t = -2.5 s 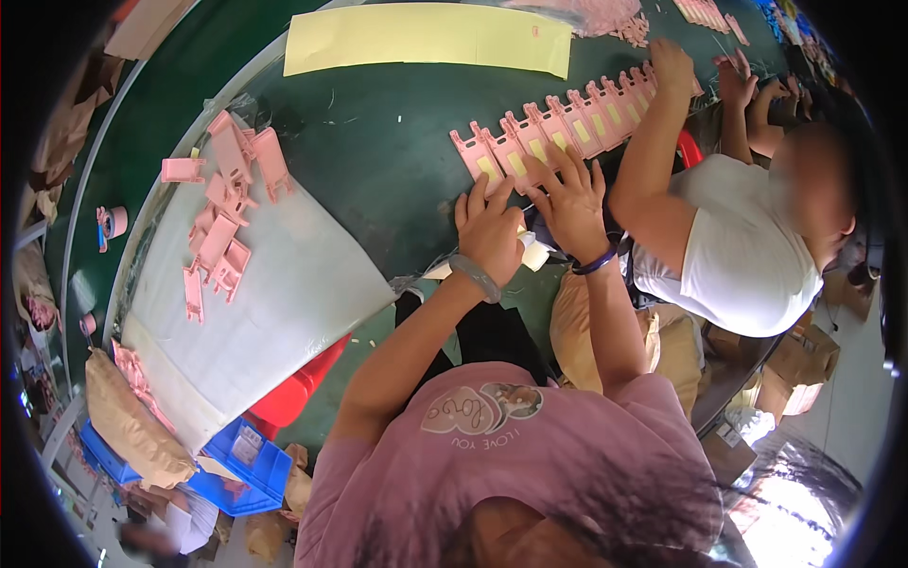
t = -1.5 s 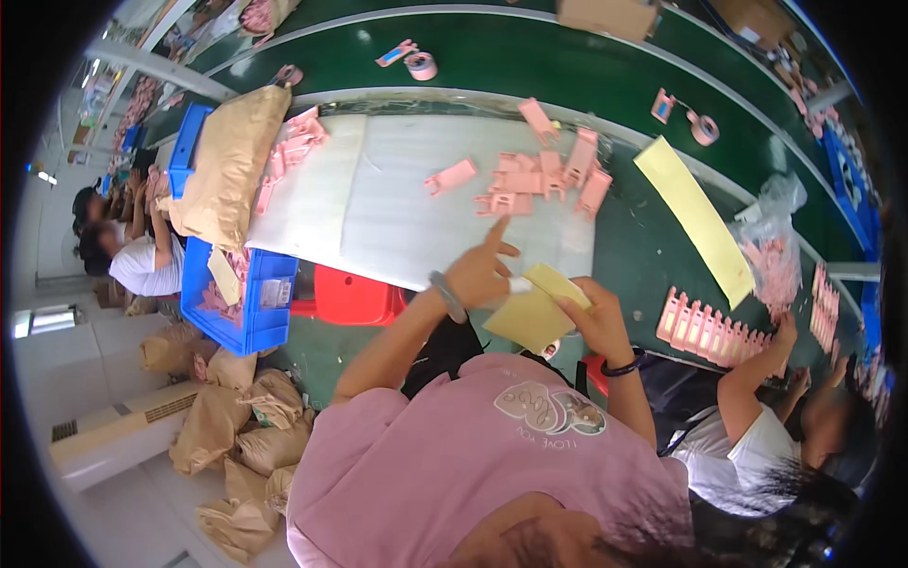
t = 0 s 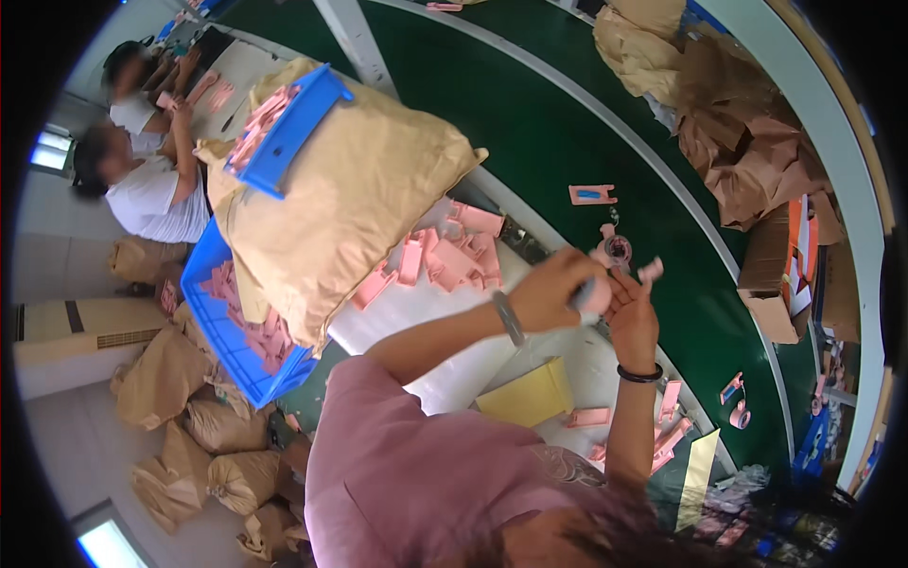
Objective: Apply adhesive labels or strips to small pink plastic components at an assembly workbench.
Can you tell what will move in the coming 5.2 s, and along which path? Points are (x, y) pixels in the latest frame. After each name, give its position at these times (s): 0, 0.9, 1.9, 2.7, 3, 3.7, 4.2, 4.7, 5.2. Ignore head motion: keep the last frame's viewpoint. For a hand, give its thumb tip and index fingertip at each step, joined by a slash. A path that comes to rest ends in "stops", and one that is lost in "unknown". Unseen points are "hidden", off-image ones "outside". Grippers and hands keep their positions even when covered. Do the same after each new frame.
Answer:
pink handheld fan assembly: (602, 291) (576, 505) (619, 486) (619, 490) (616, 494) (611, 408) (628, 220) stops
pink handheld fan assembly: (606, 227) (606, 227) (606, 227) (606, 227) (606, 227) (606, 227) (518, 164) (613, 261) (621, 442)
left hand: (579, 315)/(602, 275) (579, 415)/(593, 385) (565, 438)/(606, 420) (573, 451)/(607, 433) (586, 455)/(605, 432) (572, 366)/(590, 334) (508, 145)/(507, 118) (576, 278)/(599, 256) (587, 390)/(618, 368)
right hand: (646, 281)/(612, 268) (602, 436)/(601, 417) (597, 443)/(607, 441) (594, 442)/(602, 443) (593, 447)/(603, 446) (607, 372)/(612, 370) (631, 258)/(644, 239) (585, 308)/(611, 277) (604, 419)/(598, 415)

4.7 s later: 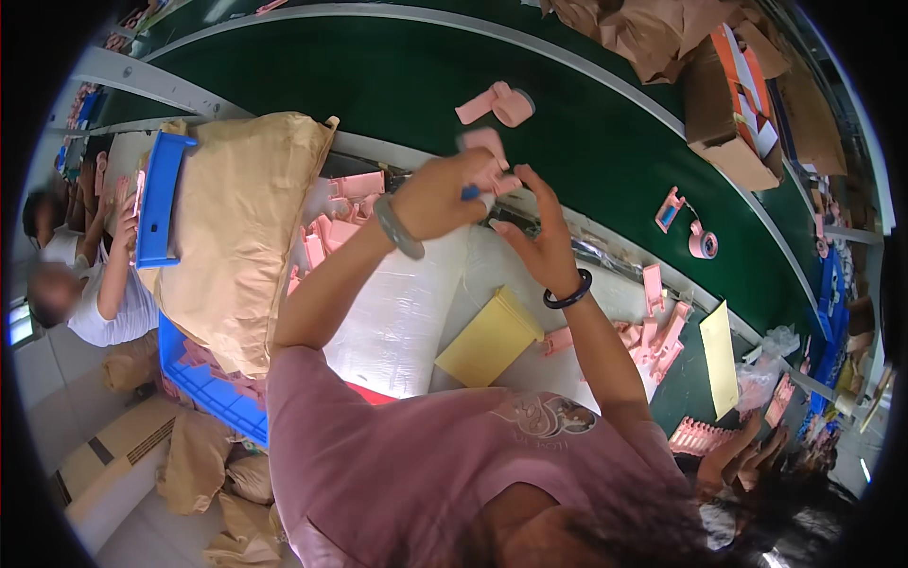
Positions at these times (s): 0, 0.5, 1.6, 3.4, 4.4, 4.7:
pink handheld fan assembly: (485, 163) (567, 391) (599, 370) (596, 347) (506, 124) (506, 124)
pink handheld fan assembly: (690, 227) (690, 227) (690, 227) (690, 227) (595, 201) (570, 321)
left hand: (476, 197)/(492, 163) (531, 316)/(556, 280) (545, 341)/(575, 307) (553, 319)/(569, 299) (535, 207)/(546, 176) (558, 265)/(573, 276)
right hand: (504, 225)/(519, 181) (567, 342)/(560, 339) (574, 333)/(584, 330) (570, 320)/(577, 316) (615, 213)/(613, 206) (595, 296)/(594, 288)

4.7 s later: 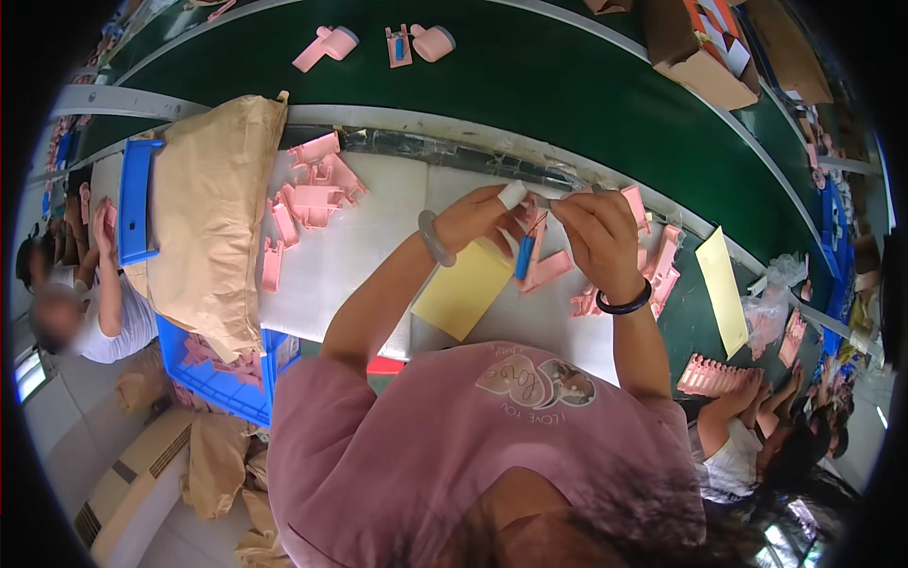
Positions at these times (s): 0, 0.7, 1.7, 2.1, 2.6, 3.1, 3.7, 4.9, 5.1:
pink handheld fan assembly: (529, 239) (513, 278) (520, 253) (524, 255) (520, 258) (529, 245) (451, 75) (451, 75) hidden
left hand: (517, 190)/(539, 202) (505, 249)/(521, 230) (500, 276)/(535, 238) (508, 275)/(536, 244) (527, 278)/(540, 241) (528, 238)/(539, 226) (514, 210)/(536, 182) (566, 346)/(580, 340) (554, 325)/(576, 310)
right hand: (561, 215)/(555, 204) (539, 269)/(543, 263) (536, 266)/(538, 258) (538, 266)/(539, 258) (539, 262)/(542, 255) (540, 246)/(544, 236) (610, 302)/(633, 280) (598, 346)/(614, 314) (624, 328)/(626, 315)

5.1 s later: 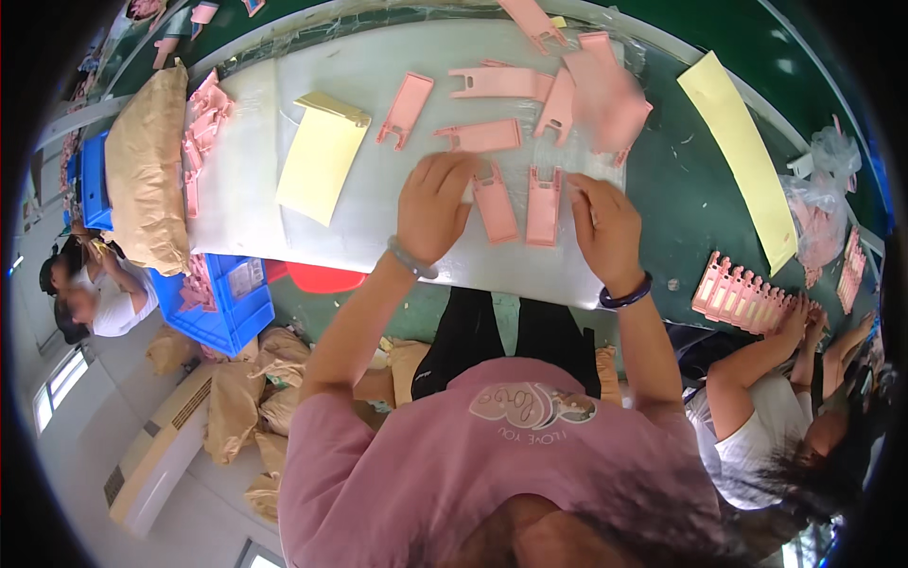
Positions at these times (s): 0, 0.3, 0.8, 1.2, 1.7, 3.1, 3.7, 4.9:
pink plastic cover plate: (542, 207) (542, 207) (542, 207) (542, 207) (537, 205) (669, 257) (678, 262) (678, 262)
pink plastic cover plate: (494, 204) (494, 204) (494, 204) (494, 204) (465, 188) (479, 216) (599, 207) hidden
pink plastic cover plate: (482, 136) (493, 133) (460, 142) (460, 142) (486, 189) (667, 254) stops
pink plastic cover plate: hidden hidden (617, 190) (566, 220) (573, 205) (685, 265) (690, 271) (690, 271)
pink plastic cover plate: (406, 109) (406, 109) (413, 119) (429, 215) (422, 199) (417, 201) (568, 212) (623, 246)
left hand: (459, 196)/(481, 168) (444, 156)/(470, 127) (403, 149)/(412, 126) (436, 244)/(449, 228) (487, 238)/(482, 222) (462, 243)/(444, 203) (566, 270)/(589, 234) (545, 207)/(572, 167)
right hand: (572, 195)/(568, 171) (526, 100)/(506, 73) (619, 207)/(627, 184) (576, 243)/(599, 205) (530, 258)/(526, 216) (666, 286)/(686, 263) (587, 284)/(592, 249) (639, 231)/(642, 204)

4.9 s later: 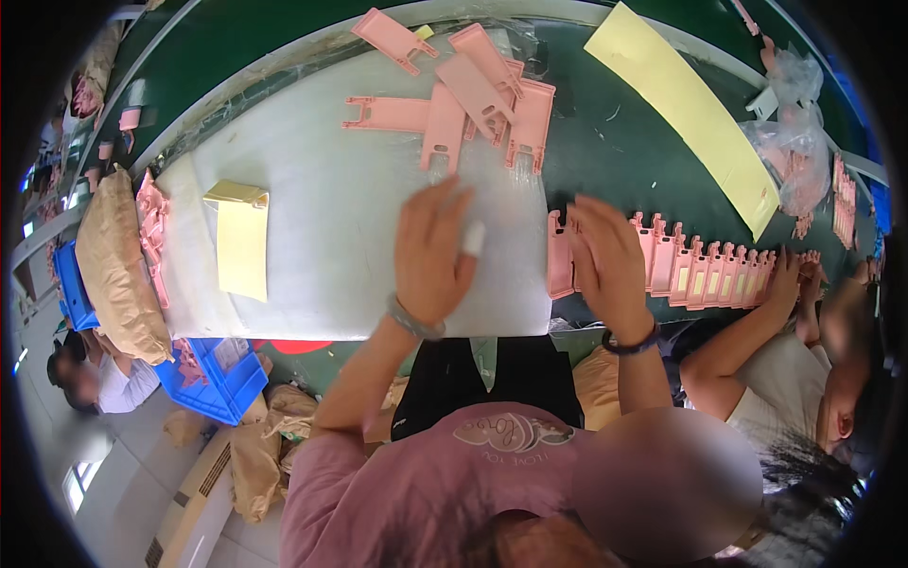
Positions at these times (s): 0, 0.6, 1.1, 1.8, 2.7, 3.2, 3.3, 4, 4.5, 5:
pink plastic cover plate: (472, 94) (574, 119) (590, 128) (619, 138) (616, 144) (616, 144) (616, 144) (636, 123) (610, 158) (610, 158)
pink plastic cover plate: (487, 60) (483, 89) (623, 152) (656, 132) (658, 144) (658, 144) (658, 144) (665, 161) (637, 165) (637, 165)
pink plastic cover plate: (529, 124) (529, 124) (474, 43) (584, 125) (586, 135) stops
pink plastic cover plate: hidden hidden hidden (447, 122) (470, 116) (601, 119) (679, 144) (685, 166) (676, 166) (660, 160)
pink plastic cover plate: (443, 128) (443, 128) (443, 128) (443, 128) (399, 138) (474, 140) (543, 149) (563, 125) (558, 124) (542, 137)
left hand: (462, 239)/(475, 189) (455, 125)/(469, 82) (515, 90)/(497, 51) (530, 122)/(562, 109) (395, 185)/(386, 136) (431, 181)/(453, 146) (512, 165)/(547, 143) (647, 175)/(665, 172) (563, 187)/(587, 156) (561, 210)/(587, 186)
right hand: (578, 235)/(572, 205) (594, 157)/(598, 151) (606, 168)/(613, 141) (619, 184)/(628, 161) (511, 127)/(496, 110) (620, 161)/(623, 149) (682, 180)/(686, 171) (686, 192)/(691, 184) (667, 193)/(671, 187) (657, 189)/(660, 181)

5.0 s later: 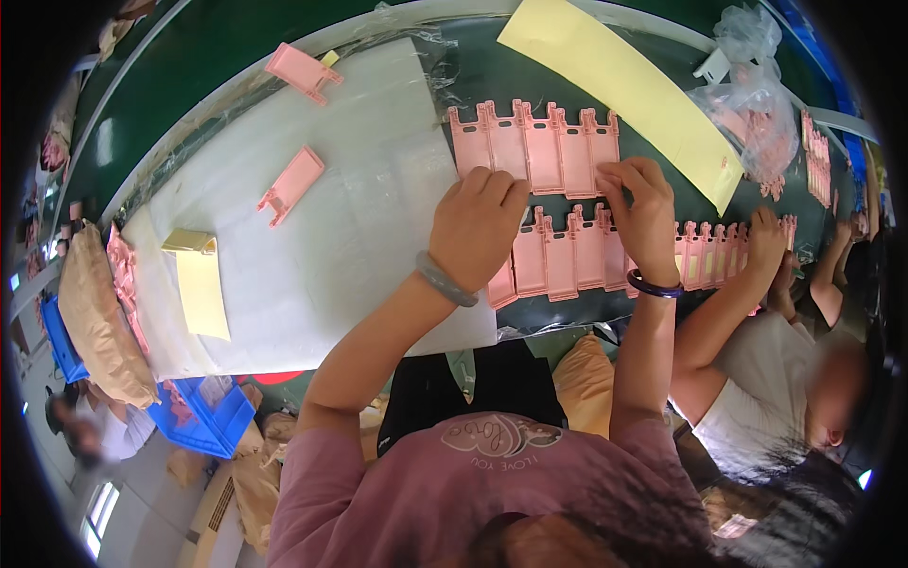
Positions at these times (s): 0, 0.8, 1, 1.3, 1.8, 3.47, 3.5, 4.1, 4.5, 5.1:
folded yellow sticker sheet: (199, 283) (199, 283) (199, 283) (225, 277) (286, 330) (600, 366) (604, 362) (604, 348) (578, 353) (591, 335)
pink plastic cover plate: (471, 143) (476, 171) stops
pink plastic cover plate: (291, 185) (333, 190) (342, 200) stops
small yellow adhesive strip: hidden hidden hidden hidden hidden hidden hidden hidden (617, 356) (585, 262)
left hand: (500, 217)/(525, 187) (329, 237)/(337, 194) (239, 262)/(199, 253) (221, 264)/(200, 261) (291, 336)/(294, 285) (577, 365)/(583, 352) (580, 359)/(585, 347) (580, 327)/(589, 306) (557, 333)/(553, 316) (561, 328)/(567, 316)
right hand: (605, 180)/(608, 170) (523, 212)/(518, 195) (480, 246)/(471, 231) (389, 281)/(375, 264) (346, 300)/(338, 251) (630, 265)/(633, 258) (630, 260)/(633, 254) (639, 302)/(645, 294) (627, 345)/(636, 341) (617, 253)/(641, 230)

